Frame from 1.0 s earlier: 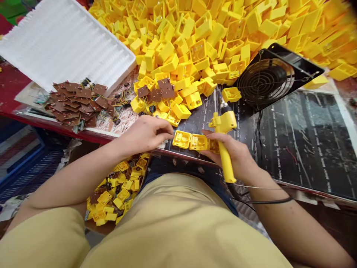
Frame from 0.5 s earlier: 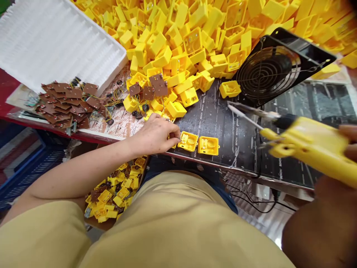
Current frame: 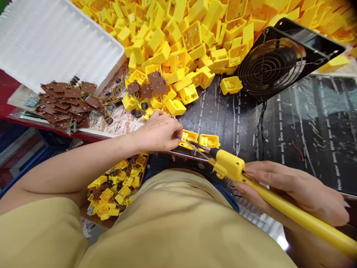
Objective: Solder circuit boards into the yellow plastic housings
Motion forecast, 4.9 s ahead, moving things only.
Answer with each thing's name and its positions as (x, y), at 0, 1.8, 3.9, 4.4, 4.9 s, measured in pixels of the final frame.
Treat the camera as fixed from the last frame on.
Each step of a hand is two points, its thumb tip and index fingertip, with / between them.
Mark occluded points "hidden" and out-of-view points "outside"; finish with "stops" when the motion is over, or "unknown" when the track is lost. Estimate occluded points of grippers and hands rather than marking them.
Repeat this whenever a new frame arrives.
yellow soldering gun: (240, 173) (277, 152) hidden hidden (294, 122)
brown circuit board with wires: (157, 83) (157, 83) (157, 84) outside (208, 134)
left hand: (176, 139)/(175, 142) (179, 133)/(179, 134) (161, 92)/(159, 85) (131, 14)/(138, 20) (218, 121)/(228, 120)
right hand: (237, 181)/(244, 176) (283, 149)/(293, 140) unknown

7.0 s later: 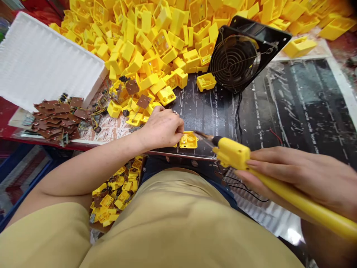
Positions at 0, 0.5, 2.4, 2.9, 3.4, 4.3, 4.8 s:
yellow soldering gun: (247, 160) (250, 155) hidden hidden (220, 114) (208, 118) (195, 118)
left hand: (177, 132)/(177, 136) (184, 133)/(179, 136) (182, 138)/(177, 143) (175, 153)/(184, 137) (101, 158)/(109, 147) (162, 145)/(161, 127) (142, 127)/(130, 118)

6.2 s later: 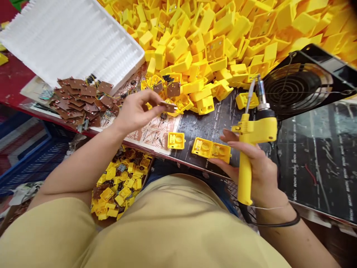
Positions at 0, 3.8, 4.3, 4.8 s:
yellow soldering gun: (251, 139) (240, 173) (232, 169) (217, 170)
left hand: (171, 109)/(163, 108) (172, 146)/(168, 150) (172, 141)/(169, 144) (174, 139)/(170, 143)
right hand: (212, 159)/(225, 143) (238, 184)/(245, 170) (231, 175)/(248, 155) (216, 179)/(221, 179)

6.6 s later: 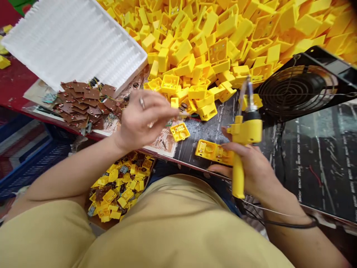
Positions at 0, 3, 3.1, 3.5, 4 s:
left hand: (170, 117)/(175, 114) (196, 143)/(192, 145) stops

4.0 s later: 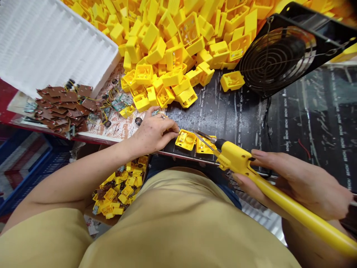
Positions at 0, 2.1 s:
left hand: (176, 132)/(175, 135) (176, 140)/(180, 136)

